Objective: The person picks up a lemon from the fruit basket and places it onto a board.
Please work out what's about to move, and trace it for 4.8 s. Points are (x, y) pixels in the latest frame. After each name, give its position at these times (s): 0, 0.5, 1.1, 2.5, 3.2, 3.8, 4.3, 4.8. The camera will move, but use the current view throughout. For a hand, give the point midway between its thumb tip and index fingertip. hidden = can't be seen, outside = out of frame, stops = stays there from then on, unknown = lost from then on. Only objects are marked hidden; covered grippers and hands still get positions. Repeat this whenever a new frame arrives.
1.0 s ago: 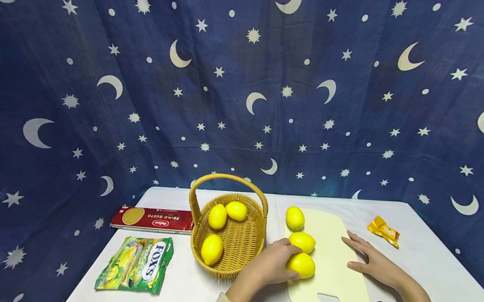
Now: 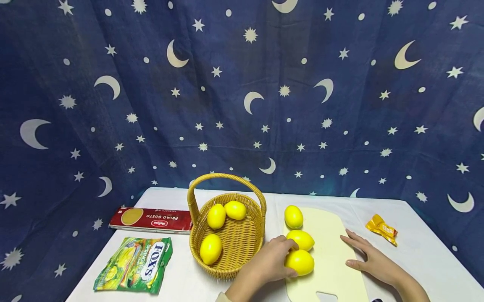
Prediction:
yellow lemon: (210, 249) (210, 249) (210, 249) (210, 249) (212, 247) (213, 246) (214, 247) (225, 244)
left hand: (300, 265) (300, 266) (301, 265) (301, 265) (248, 240) (225, 245) (223, 247) (231, 245)

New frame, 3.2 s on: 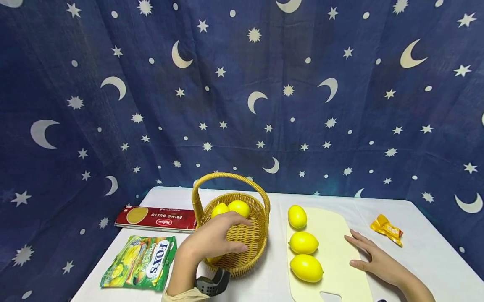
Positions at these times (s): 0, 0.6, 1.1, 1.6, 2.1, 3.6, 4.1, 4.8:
yellow lemon: (216, 246) (217, 245) (218, 246) (228, 243) (238, 235) (245, 228) (245, 228) (241, 224)
left hand: (252, 239) (229, 244) (227, 246) (234, 244) (244, 236) (247, 228) (246, 228) (243, 225)

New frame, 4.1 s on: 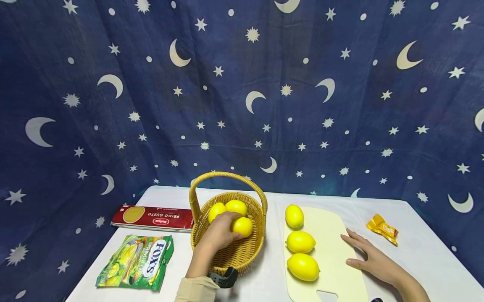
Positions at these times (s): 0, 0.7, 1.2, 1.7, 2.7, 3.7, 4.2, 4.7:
yellow lemon: (242, 227) (239, 223) (243, 227) (250, 231) (331, 224) (325, 225) (324, 230) (326, 229)
left hand: (243, 228) (240, 224) (244, 228) (254, 233) (333, 224) (328, 225) (326, 229) (328, 229)

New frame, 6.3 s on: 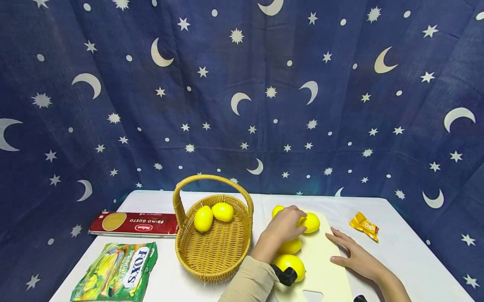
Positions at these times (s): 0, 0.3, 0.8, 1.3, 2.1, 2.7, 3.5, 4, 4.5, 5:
yellow lemon: (203, 219) (203, 219) (203, 219) (203, 219) (206, 218) (210, 225) (210, 226) stops
left hand: (309, 224) (312, 222) (307, 231) (256, 233) (216, 217) (217, 225) (216, 228) stops

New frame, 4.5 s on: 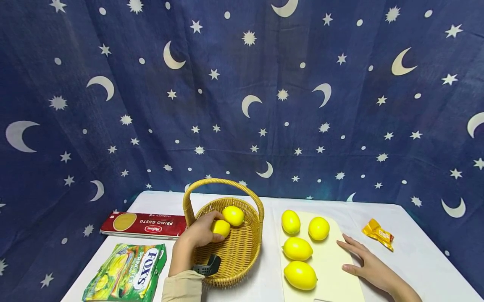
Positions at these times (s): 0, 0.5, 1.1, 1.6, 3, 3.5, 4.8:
yellow lemon: (221, 229) (222, 231) (223, 230) (227, 232) (240, 238) (269, 259) (329, 249)
left hand: (225, 231) (228, 233) (225, 231) (228, 234) (243, 238) (272, 261) (329, 249)

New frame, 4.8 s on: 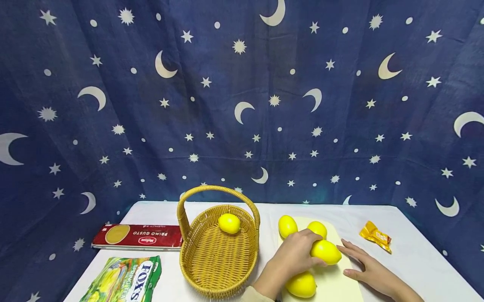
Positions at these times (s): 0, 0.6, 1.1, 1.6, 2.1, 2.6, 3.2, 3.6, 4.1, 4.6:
left hand: (327, 253) (326, 255) (324, 255) (322, 256) (323, 255) (323, 255) (324, 255) (324, 251) (327, 244) (300, 231)

